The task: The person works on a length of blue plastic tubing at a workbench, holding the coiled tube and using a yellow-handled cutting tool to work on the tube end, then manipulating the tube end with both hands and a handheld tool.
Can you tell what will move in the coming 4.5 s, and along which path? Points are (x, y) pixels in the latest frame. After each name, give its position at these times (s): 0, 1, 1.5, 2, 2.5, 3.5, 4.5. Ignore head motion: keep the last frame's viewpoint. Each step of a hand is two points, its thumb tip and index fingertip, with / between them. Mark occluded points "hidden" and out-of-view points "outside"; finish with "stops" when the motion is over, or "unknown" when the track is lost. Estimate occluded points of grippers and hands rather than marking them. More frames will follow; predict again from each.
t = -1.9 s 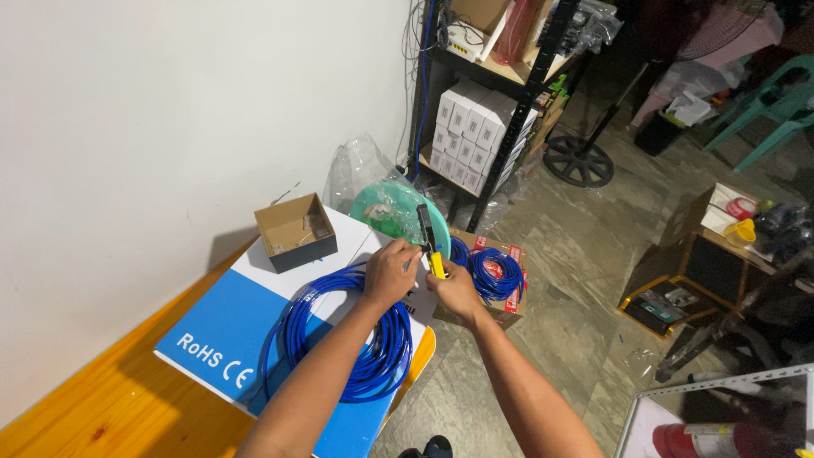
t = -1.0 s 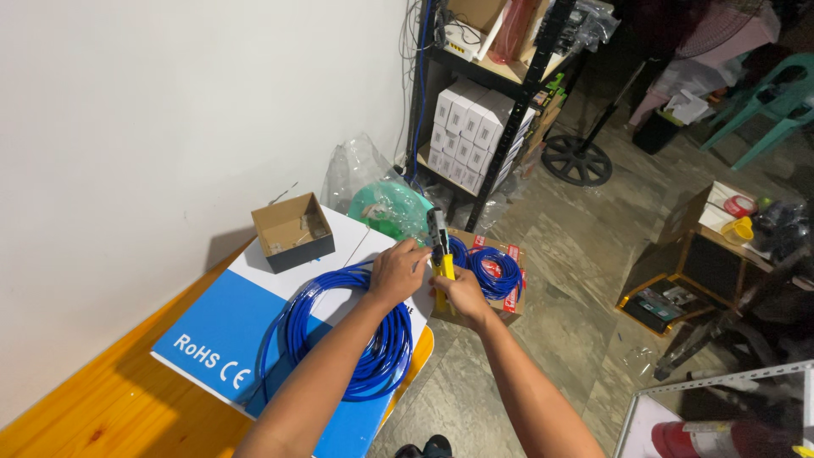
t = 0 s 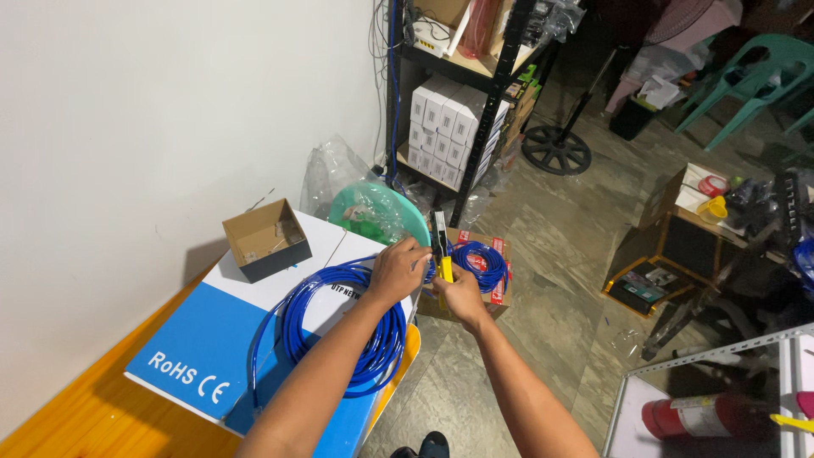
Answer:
yellow-handled crimping tool: (443, 254) (444, 254) (444, 257) (437, 269) (431, 257) (391, 281) (391, 281)
left hand: (426, 258)/(430, 252) (430, 259)/(431, 251) (423, 258)/(429, 254) (418, 275)/(427, 275) (411, 252)/(416, 239) (422, 261)/(424, 253) (420, 260)/(421, 253)
right hand: (435, 281)/(432, 273) (438, 279)/(437, 277) (440, 280)/(440, 269) (441, 297)/(450, 250) (429, 284)/(454, 245) (437, 252)/(430, 252) (429, 256)/(433, 245)

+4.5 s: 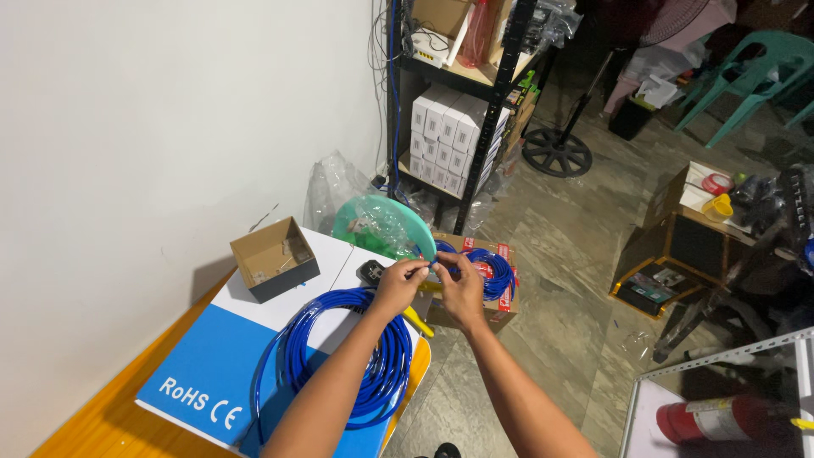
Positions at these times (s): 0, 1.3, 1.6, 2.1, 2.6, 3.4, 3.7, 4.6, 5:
right hand: (436, 266)/(439, 255) (434, 259)/(435, 261) (436, 260)/(431, 259) (437, 257)/(430, 245) (434, 258)/(429, 252) (434, 265)/(437, 253) (433, 274)/(436, 261) (455, 257)/(452, 261) (466, 276)/(469, 264)

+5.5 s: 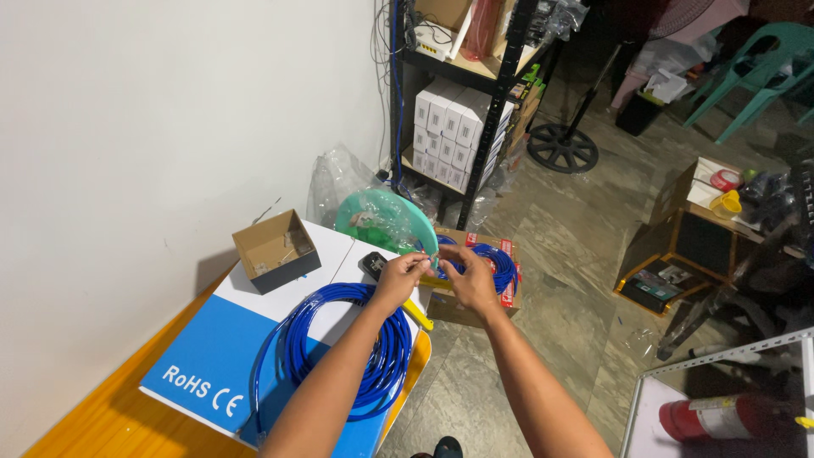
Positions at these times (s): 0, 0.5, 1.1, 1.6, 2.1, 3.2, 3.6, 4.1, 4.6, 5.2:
right hand: (441, 263)/(442, 249) (444, 271)/(442, 245) (439, 273)/(428, 250) (440, 257)/(442, 252) (435, 261)/(440, 253) (434, 260)/(431, 249) (433, 260)/(426, 254) (435, 262)/(428, 257) stops

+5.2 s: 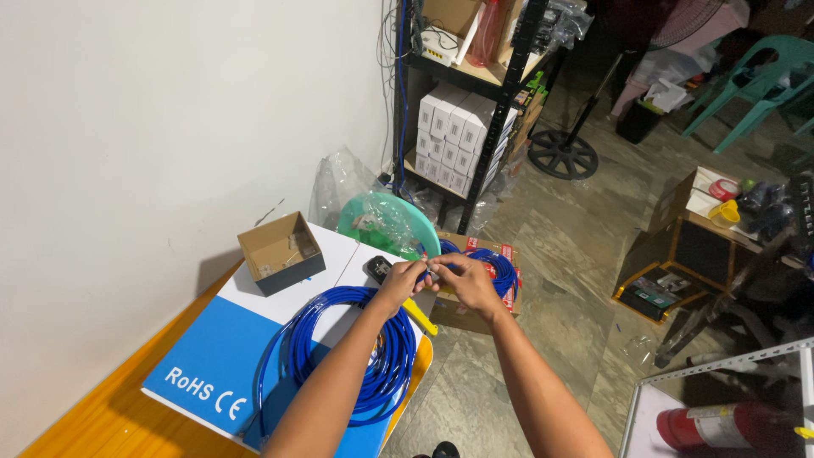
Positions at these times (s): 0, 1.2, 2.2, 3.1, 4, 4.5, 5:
left hand: (423, 263)/(431, 276) (428, 263)/(432, 279) (426, 266)/(434, 275) (425, 260)/(434, 272) (423, 261)/(424, 256) (419, 263)/(425, 253) (426, 264)/(426, 249)

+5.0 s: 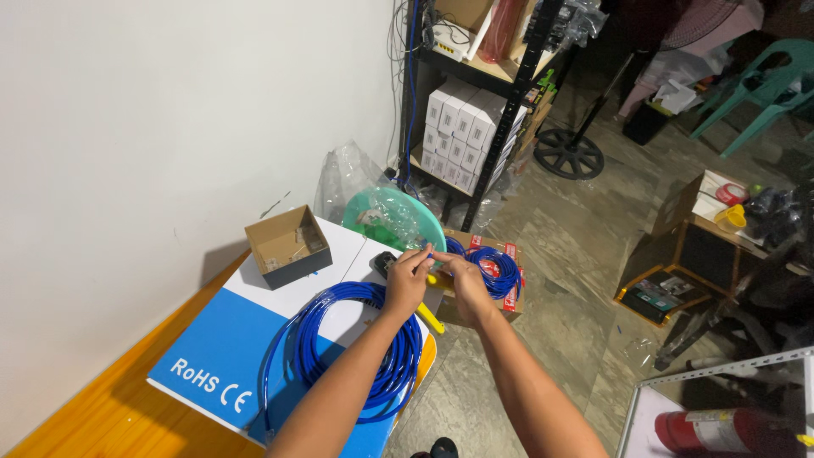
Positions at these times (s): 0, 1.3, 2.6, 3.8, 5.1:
yellow-handled crimping tool: (411, 288) (492, 280) (475, 274) (468, 278) (466, 277)
left hand: (431, 260)/(432, 246) (448, 273)/(455, 265) (457, 286)/(456, 287) stops
right hand: (448, 266)/(434, 254) (498, 311)/(470, 294) (470, 312)/(456, 298) (464, 308)/(457, 296) (461, 307)/(457, 295)

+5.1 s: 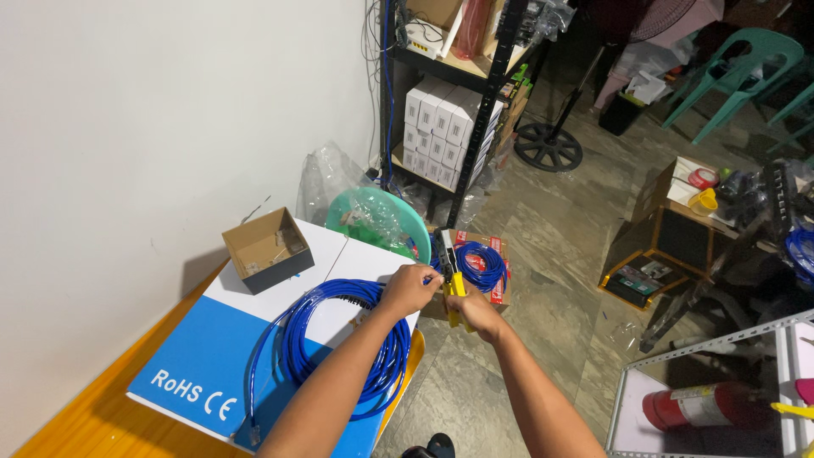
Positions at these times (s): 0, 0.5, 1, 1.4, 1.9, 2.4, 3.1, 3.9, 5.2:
yellow-handled crimping tool: (452, 272) (450, 273) (453, 274) (463, 274) (425, 265) (398, 275) (394, 281) stops
left hand: (442, 280)/(438, 279) (442, 280)/(438, 279) (440, 281)/(438, 279) (436, 273)/(438, 278) (425, 266)/(419, 262) (421, 264)/(411, 264) (423, 264)/(416, 262) (422, 266)/(426, 262) (432, 271)/(434, 266)
right hand: (448, 302)/(444, 291) (447, 300)/(444, 291) (447, 298)/(446, 296) (459, 296)/(454, 290) (423, 292)/(443, 258) (412, 318)/(412, 270) (426, 269)/(420, 264) (434, 254)/(427, 257) (445, 260)/(442, 263)

